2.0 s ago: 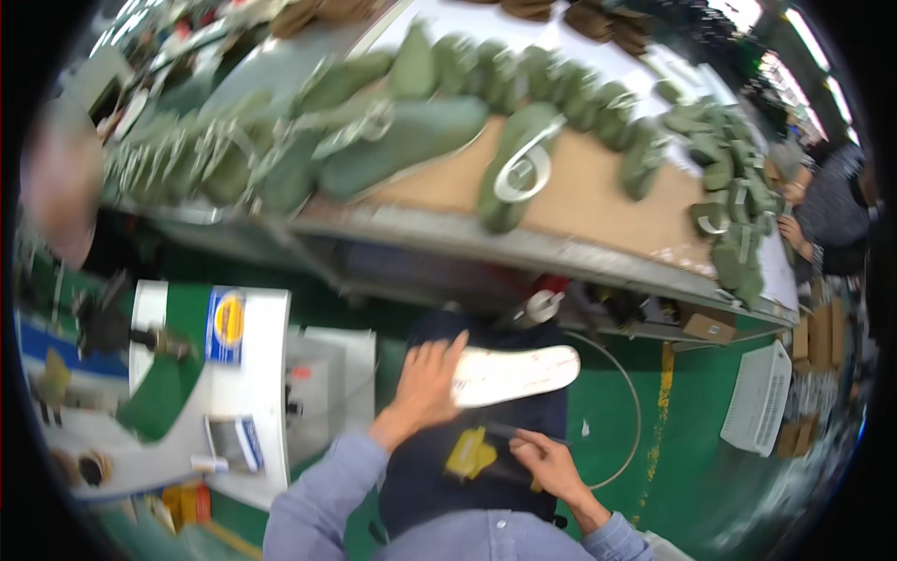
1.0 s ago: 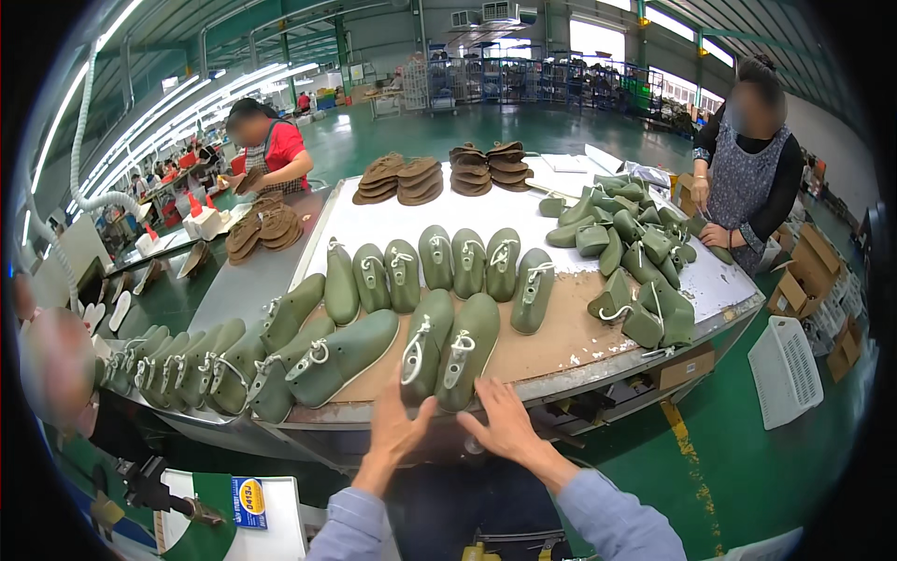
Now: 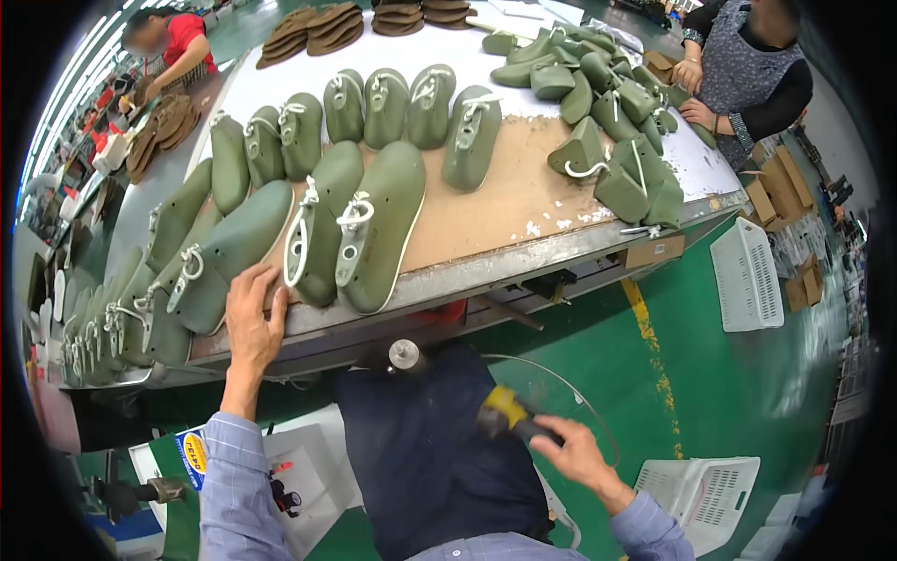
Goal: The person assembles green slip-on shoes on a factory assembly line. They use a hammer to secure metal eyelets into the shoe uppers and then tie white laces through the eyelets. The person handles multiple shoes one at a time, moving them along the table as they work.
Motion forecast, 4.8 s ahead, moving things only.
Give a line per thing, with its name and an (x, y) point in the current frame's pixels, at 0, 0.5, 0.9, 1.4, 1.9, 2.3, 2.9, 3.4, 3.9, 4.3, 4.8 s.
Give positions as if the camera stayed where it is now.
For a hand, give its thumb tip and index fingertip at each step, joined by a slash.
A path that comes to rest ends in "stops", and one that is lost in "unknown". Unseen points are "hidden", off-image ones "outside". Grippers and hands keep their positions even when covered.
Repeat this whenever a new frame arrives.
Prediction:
green shoe last with white cord: hidden hidden hidden (120, 311) (120, 311) (120, 311) (120, 311) (120, 311) (120, 311) (120, 311) (77, 277)
green shoe last with white cord: hidden hidden hidden (110, 323) (110, 323) (110, 323) (110, 323) (110, 323) (110, 323) (110, 323) (69, 284)
green shoe last with white cord: hidden hidden hidden (96, 328) (96, 328) (96, 328) (96, 328) (96, 328) (100, 317) (72, 309) (72, 309)
gray-green shoe last: hidden hidden hidden (86, 332) (86, 332) (86, 332) (86, 332) (86, 332) (89, 323) (66, 325) (66, 325)
green shoe last with white cord: hidden hidden hidden hidden (79, 327) (79, 327) (79, 327) (63, 333) (61, 323) stops
gray-green shoe last: hidden hidden hidden hidden (72, 346) (72, 346) (72, 346) (55, 348) (53, 334) stops
left hand: (281, 293)/(274, 269) (278, 295)/(276, 266) (299, 310)/(287, 273) (301, 328)/(293, 300) (130, 368)/(122, 367) (83, 353)/(76, 357) (95, 349)/(86, 362) (79, 358)/(66, 372) (106, 347)/(95, 347) (99, 308)/(89, 299) (89, 302)/(74, 300)
right hand: (533, 445)/(539, 420) (532, 292)/(539, 280) (545, 303)/(550, 295) (512, 332)/(517, 330) (468, 218)/(483, 227) (256, 221)/(282, 215) (345, 303)/(329, 254) (236, 264)/(273, 227) (261, 282)/(286, 233) (232, 277)/(256, 236) (224, 278)/(248, 234)

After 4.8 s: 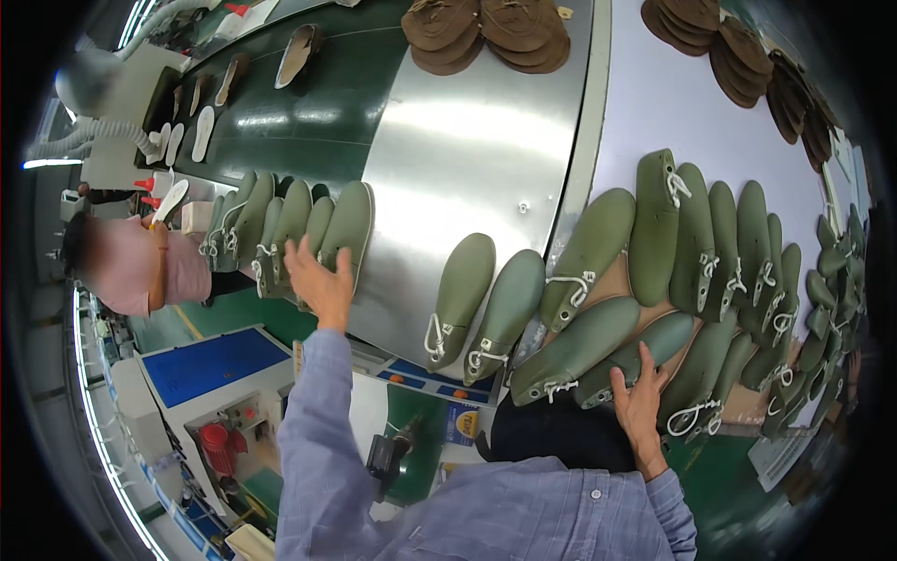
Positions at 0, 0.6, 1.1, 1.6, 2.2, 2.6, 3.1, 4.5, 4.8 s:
gray-green shoe last: (575, 349) (575, 349) (575, 349) (575, 349) (577, 326) (591, 328) (583, 330) (550, 296) (572, 338)
olive shoe last with white cord: (587, 258) (587, 258) (589, 236) (478, 267) stops
blue-green shoe last with white cord: (505, 314) (415, 251) stops
green shoe last with white cord: (460, 299) (377, 245) (371, 269) stops
left hand: (348, 250)/(313, 241) (413, 281)/(383, 265) (549, 281)/(556, 237) (470, 256)/(485, 260) (557, 364)/(560, 318) (578, 379)/(581, 327) (560, 376)/(558, 334) (539, 355)/(528, 306) (552, 385)/(551, 335)
right hand: (618, 374)/(648, 343) (613, 375)/(644, 345) (611, 373)/(644, 345) (610, 375)/(659, 345) (608, 376)/(664, 351) (609, 374)/(666, 355) (615, 383)/(663, 361) (614, 392)/(638, 373) (638, 394)/(646, 378)

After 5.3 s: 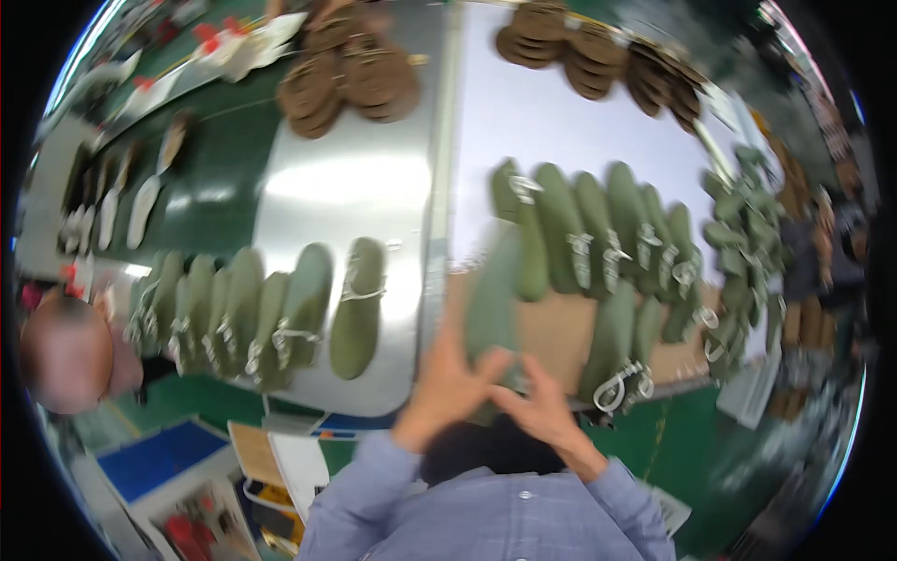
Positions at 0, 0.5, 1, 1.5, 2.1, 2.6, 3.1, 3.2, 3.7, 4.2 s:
large blue-green shoe last: (492, 302) (393, 292) stops
gray-green shoe last: (460, 355) (451, 358) (451, 358) (446, 349) (448, 342) (449, 346) (455, 314) (457, 311) (456, 314) (463, 293)
blue-green shoe last with cord loop: (684, 302) (684, 302) (684, 302) (677, 289) (701, 277) (692, 279) stops
left hand: (496, 353)/(459, 295) (395, 331)/(386, 287) (420, 388)/(413, 345) (436, 403)/(413, 360) (454, 395)/(421, 361) (459, 397)/(426, 365) (469, 363)/(435, 330) (470, 364)/(436, 331) (470, 365)/(435, 333) (527, 263)/(483, 228)
right hand: (488, 392)/(498, 356) (594, 373)/(610, 354) (667, 353)/(681, 356) (664, 317)/(679, 316) (674, 298)/(688, 291) (597, 375)/(627, 359) (604, 364)/(630, 351) stops

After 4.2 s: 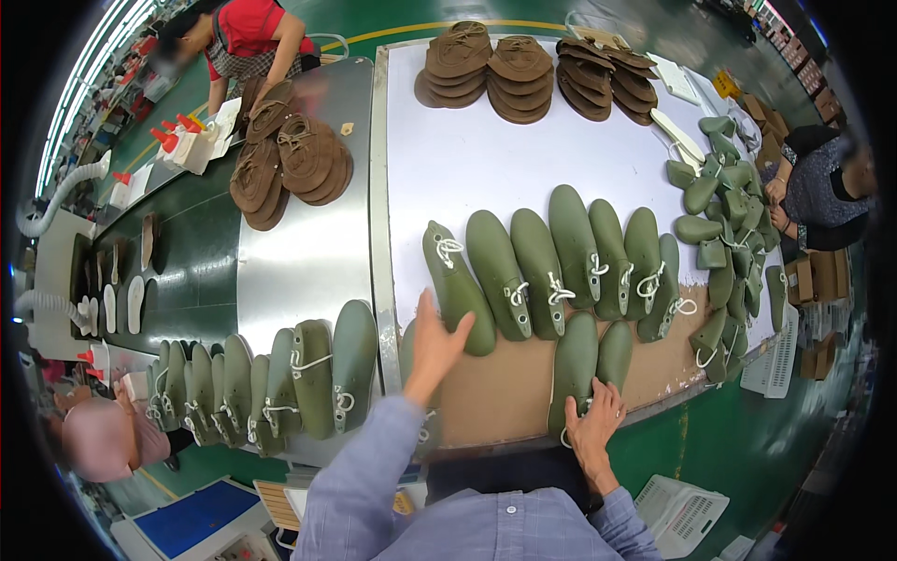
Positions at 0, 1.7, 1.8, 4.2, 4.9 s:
gray-green shoe last: (412, 358) (397, 373) (395, 373) (398, 381) (398, 381)
olive shoe last with white cord: (460, 288) (444, 377) (443, 377) (432, 383) (432, 383)
green shoe last with white cord: (538, 273) (538, 273) (538, 273) (309, 265) (298, 266)
green shoe last with white cord: (575, 247) (575, 247) (575, 247) (422, 227) (341, 237)
green shoe last with white cord: (610, 259) (610, 259) (610, 259) (463, 224) (376, 234)
green shoe last with white cord: (642, 262) (642, 262) (642, 262) (642, 262) (606, 240)
blue-green shoe last with cord loop: (662, 288) (662, 288) (662, 288) (662, 288) (637, 239)
left hand: (469, 320)/(423, 292) (420, 408)/(412, 387) (416, 410)/(407, 389) (362, 256)/(332, 230) (485, 250)/(466, 209)
right hand: (571, 402)/(598, 381) (447, 435)/(461, 394) (444, 435)/(458, 393) (438, 275)/(455, 263) (611, 272)/(630, 258)

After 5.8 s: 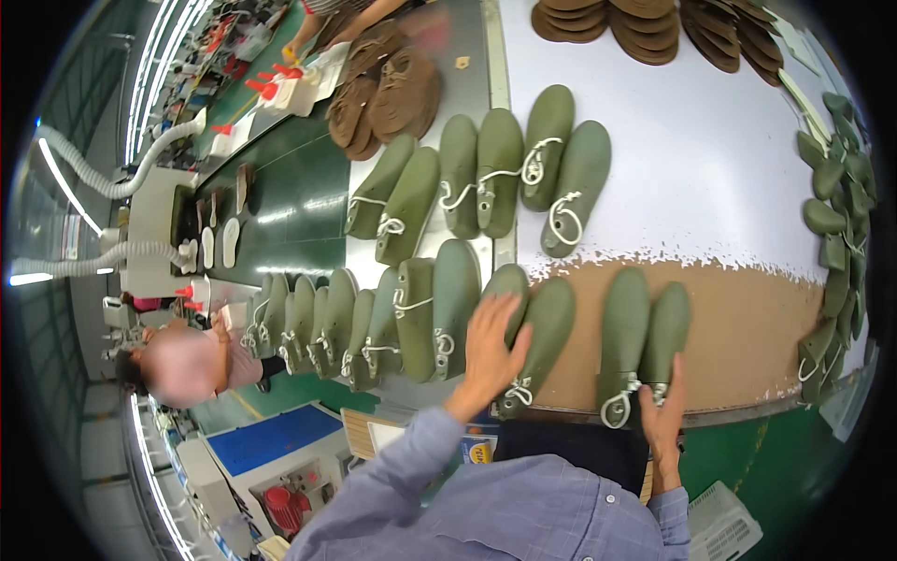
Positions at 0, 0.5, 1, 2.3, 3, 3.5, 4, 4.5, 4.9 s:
green shoe last with white insole: (664, 344) (630, 344) (628, 339) (622, 349) stops
green shoe last with long cord loop: (622, 341) (586, 340) (587, 331) (585, 339) stops
large blue-green shoe last: (454, 306) (441, 316) (441, 306) (461, 328) stops
gray-green shoe last: (502, 309) (494, 338) stops
olive shoe last with white cord: (416, 318) (407, 295) hidden (414, 339) stops
two-piece green shoe last: hidden hidden hidden (761, 309) (739, 331) (716, 351) (771, 378) (772, 374) (744, 367)
left hand: (529, 323)/(520, 295) (443, 301)/(411, 283) (434, 310)/(404, 282) (755, 374)/(748, 341) (773, 374)/(768, 352) (780, 349)/(772, 330) (771, 376)/(777, 352) (759, 369)/(763, 345) (761, 370)/(766, 345)
right hand: (644, 391)/(676, 354) (610, 388)/(647, 345) (626, 388)/(648, 355) (760, 363)/(760, 345) (767, 425)/(763, 417) (860, 365)/(860, 349) (848, 409)/(854, 385) (841, 387)/(846, 375) (780, 368)/(784, 356)

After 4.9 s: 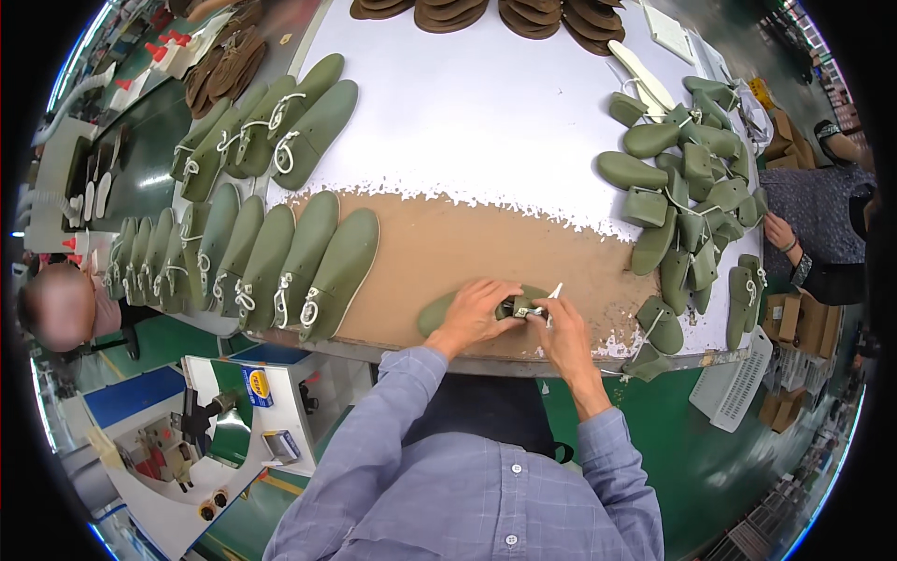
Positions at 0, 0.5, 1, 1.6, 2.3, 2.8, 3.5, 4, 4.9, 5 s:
two-piece green shoe last: (484, 310) (479, 309) (480, 315) (475, 316) (473, 317) (474, 314) (476, 317) (474, 316) (464, 280) (460, 288)
left hand: (517, 320)/(518, 292) (509, 326)/(519, 288) (512, 336)/(516, 296) (505, 341)/(513, 304) (506, 343)/(511, 307) (508, 337)/(512, 309) (508, 333)/(507, 309) (495, 336)/(499, 297) (456, 307)/(446, 292) (458, 320)/(447, 299)
right hand: (537, 317)/(540, 304) (527, 316)/(534, 305) (539, 322)/(541, 312) (531, 332)/(537, 324) (528, 329)/(536, 323) (519, 329)/(528, 325) (516, 332)/(523, 318) (522, 335)/(527, 311) (478, 327)/(478, 333) (492, 316)/(491, 331)

